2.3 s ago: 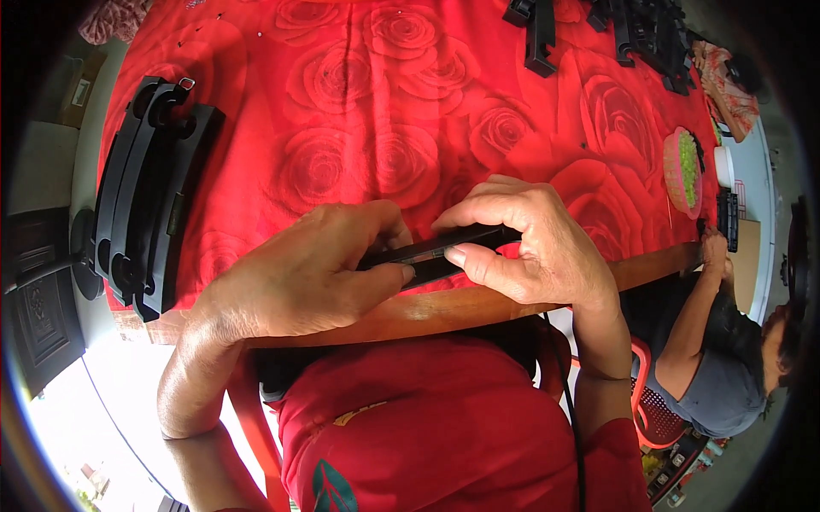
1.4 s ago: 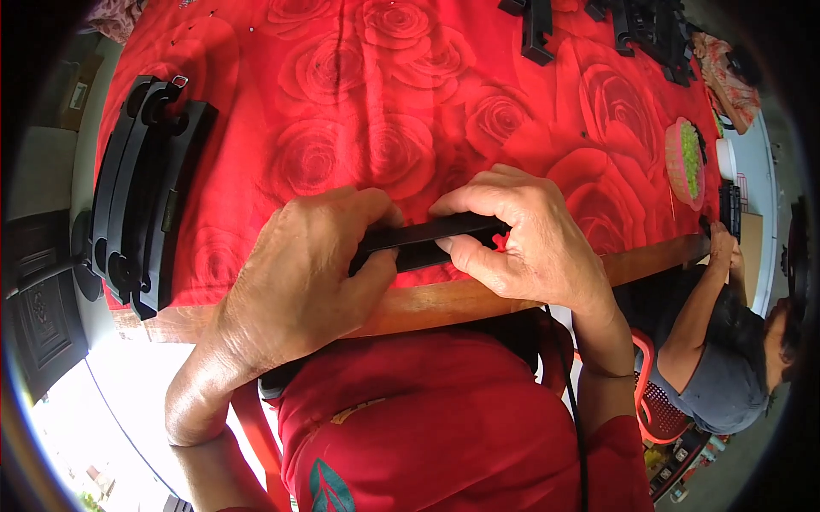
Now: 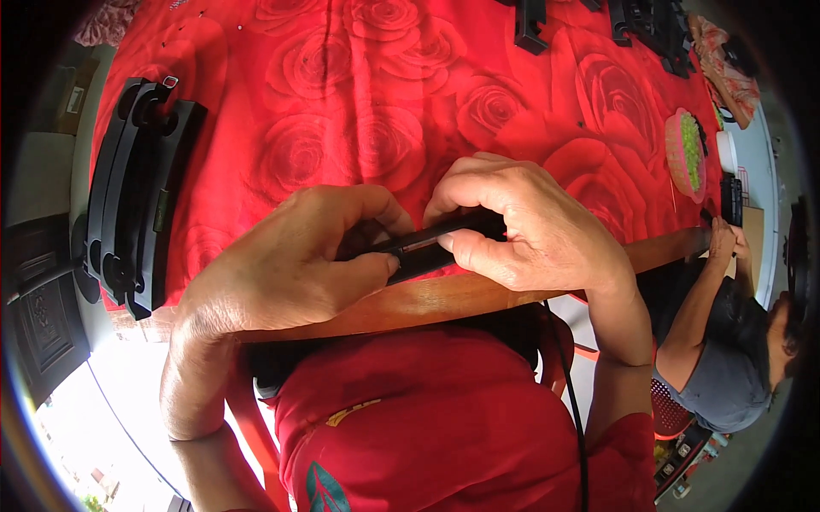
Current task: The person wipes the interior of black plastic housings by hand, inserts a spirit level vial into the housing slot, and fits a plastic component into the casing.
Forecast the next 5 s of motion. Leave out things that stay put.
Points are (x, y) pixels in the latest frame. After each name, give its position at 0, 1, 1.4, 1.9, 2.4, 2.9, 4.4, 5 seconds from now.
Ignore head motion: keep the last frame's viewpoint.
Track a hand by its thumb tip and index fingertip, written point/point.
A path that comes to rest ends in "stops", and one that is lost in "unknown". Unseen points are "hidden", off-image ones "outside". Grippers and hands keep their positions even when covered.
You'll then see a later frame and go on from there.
black plastic spirit level housing: (418, 250) (426, 276) (425, 278) (435, 266) (432, 230) (427, 200) (405, 220) (400, 217)
left hand: (373, 264)/(390, 242) (401, 291)/(423, 238) (395, 290)/(432, 244) (403, 294)/(433, 242) (385, 232)/(396, 202) (362, 194)/(337, 193) (347, 242)/(357, 197) (345, 226)/(346, 192)
right hand: (456, 240)/(446, 220) (458, 278)/(420, 238) (461, 270)/(438, 239) (469, 260)/(429, 205) (466, 234)/(450, 205) (467, 229)/(462, 211) (450, 226)/(448, 195) (439, 222)/(443, 194)

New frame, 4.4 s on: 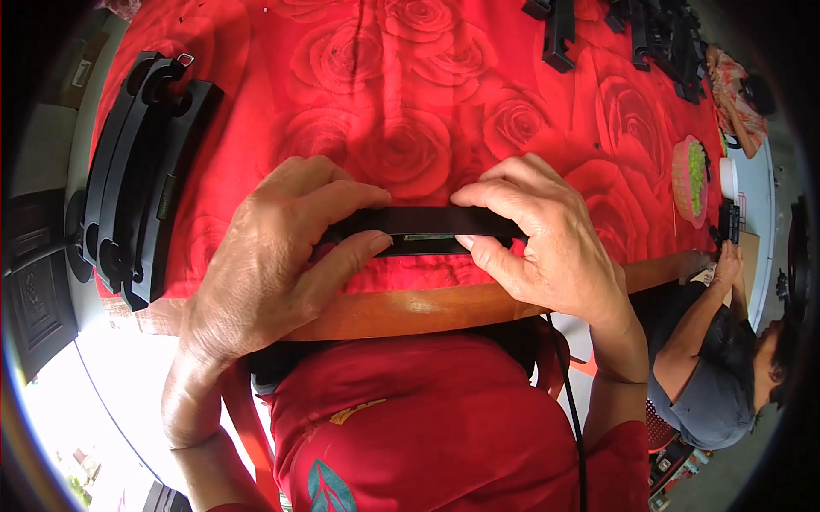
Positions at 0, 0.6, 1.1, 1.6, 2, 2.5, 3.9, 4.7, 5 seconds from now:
black plastic spirit level housing: (425, 228) (420, 224) (421, 238) (431, 284) (436, 318) (439, 307) (443, 273) (434, 273) (437, 267)
left hand: (366, 245)/(379, 200) (364, 228)/(368, 194) (368, 240)/(372, 192) (385, 315)/(409, 280) (414, 364)/(436, 315) (436, 358)/(447, 316) (412, 306)/(428, 267) (398, 295)/(404, 270) (390, 290)/(404, 263)
right hand: (468, 236)/(469, 206) (458, 232)/(464, 204) (461, 241)/(461, 212) (458, 289)/(475, 253) (464, 335)/(490, 281) (473, 301)/(495, 250) (484, 275)/(481, 239) (469, 277)/(479, 257) (472, 276)/(476, 258)

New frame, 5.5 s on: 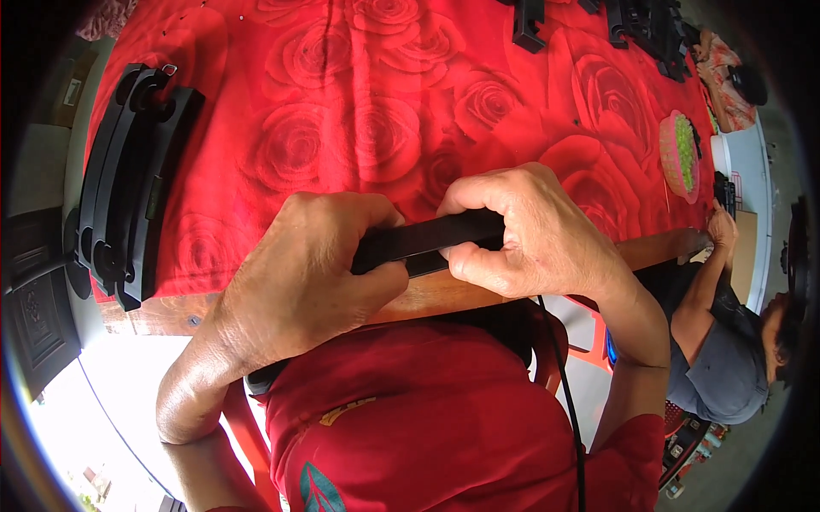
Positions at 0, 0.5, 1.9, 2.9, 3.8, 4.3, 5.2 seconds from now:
black plastic spirit level housing: (424, 242) (425, 241) (414, 195) (412, 208) (416, 216) (422, 217) (435, 214)
left hand: (379, 272)/(392, 249) (376, 263)/(389, 244) (366, 229)/(377, 201) (362, 239)/(375, 216) (372, 246)/(383, 225) (375, 248)/(393, 224) (387, 253)/(402, 228)
right hand: (464, 249)/(460, 234) (459, 247)/(460, 231) (457, 200)/(450, 158) (455, 220)/(443, 208) (458, 230)/(444, 217) (461, 229)/(458, 219) (468, 233)/(464, 218)

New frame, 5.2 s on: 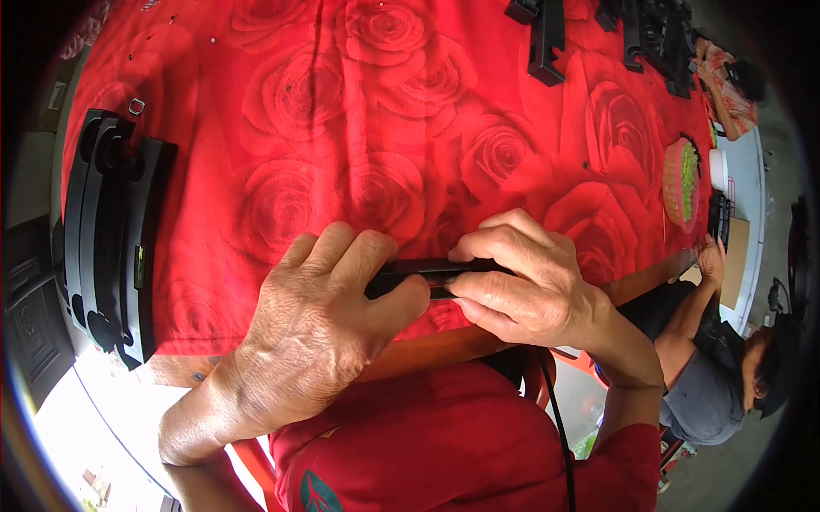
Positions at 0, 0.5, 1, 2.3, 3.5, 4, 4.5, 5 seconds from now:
black plastic spirit level housing: (432, 275) (426, 285) (416, 294) (425, 298) (420, 287) (427, 278) (424, 295) (428, 303)
left hand: (383, 315)/(399, 295) (389, 327)/(378, 273) (356, 309)/(370, 281) (371, 318)/(378, 294) (379, 316)/(373, 282) (375, 304)/(367, 277) (384, 314)/(399, 285) (394, 322)/(411, 294)
right hand: (464, 288)/(461, 281) (473, 291)/(472, 289) (458, 321)/(455, 305) (463, 290)/(462, 268) (450, 290)/(451, 270) (471, 284)/(457, 246) (463, 307)/(456, 266) (471, 314)/(457, 270)

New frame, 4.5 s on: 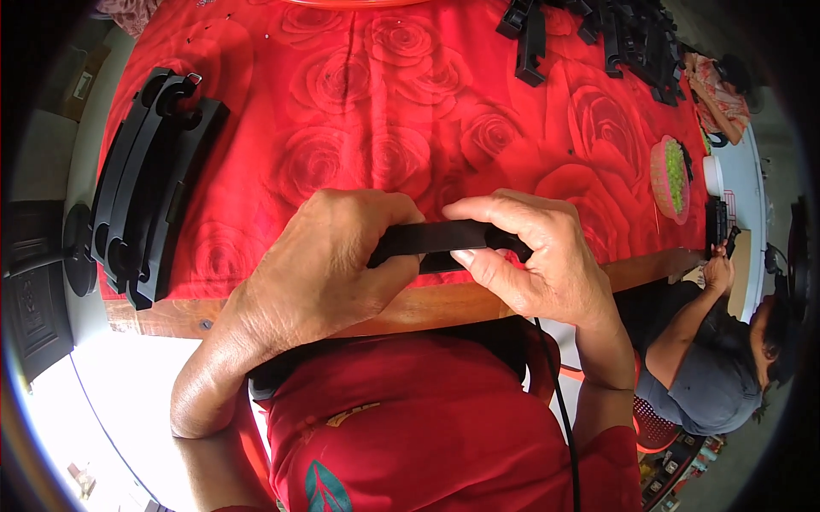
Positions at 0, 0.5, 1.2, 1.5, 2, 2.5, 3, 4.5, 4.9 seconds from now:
black plastic spirit level housing: (429, 243) (433, 250) (437, 239) (427, 242) (428, 251) (424, 248) (429, 245) (437, 276) (429, 281)
left hand: (393, 260)/(408, 238) (402, 266)/(418, 245) (407, 249)/(410, 224) (369, 254)/(366, 230) (377, 268)/(380, 248) (386, 264)/(371, 253) (387, 265)/(376, 239) (410, 287)/(372, 235) (406, 277)/(366, 246)
right hand: (464, 255)/(457, 216) (472, 262)/(458, 219) (473, 247)/(468, 210) (473, 251)/(464, 216) (461, 259)/(461, 232) (460, 252)/(466, 237) (460, 253)/(475, 232) (473, 267)/(503, 234) (474, 275)/(492, 243)

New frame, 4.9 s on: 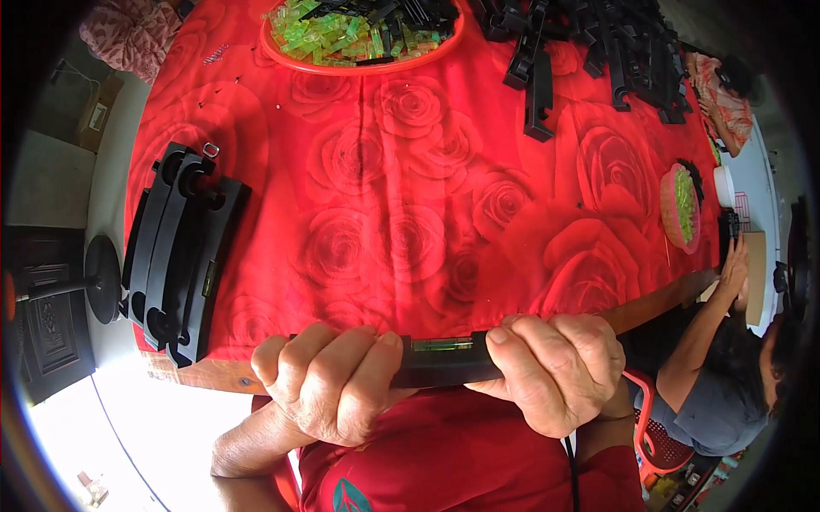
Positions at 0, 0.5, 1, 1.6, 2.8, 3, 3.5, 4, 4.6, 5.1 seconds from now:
black plastic spirit level housing: (442, 361) (438, 293) (420, 307) (425, 307) (436, 303) (437, 305) (440, 303) (442, 306) (443, 332) (456, 335)
left hand: (424, 353)/(388, 333) (417, 321)/(390, 280) (395, 337)/(403, 295) (401, 332)/(414, 298) (395, 321)/(408, 294) (404, 323)/(407, 300) (396, 321)/(389, 300) (397, 322)/(393, 301) (419, 354)/(421, 341) (431, 351)/(437, 338)
right hand: (479, 357)/(496, 328) (470, 300)/(479, 274) (458, 306)/(459, 290) (446, 316)/(436, 296) (478, 302)/(463, 284) (479, 305)/(469, 286) (466, 304)/(464, 284) (473, 319)/(466, 296) (464, 342)/(455, 311) (485, 338)/(468, 311)

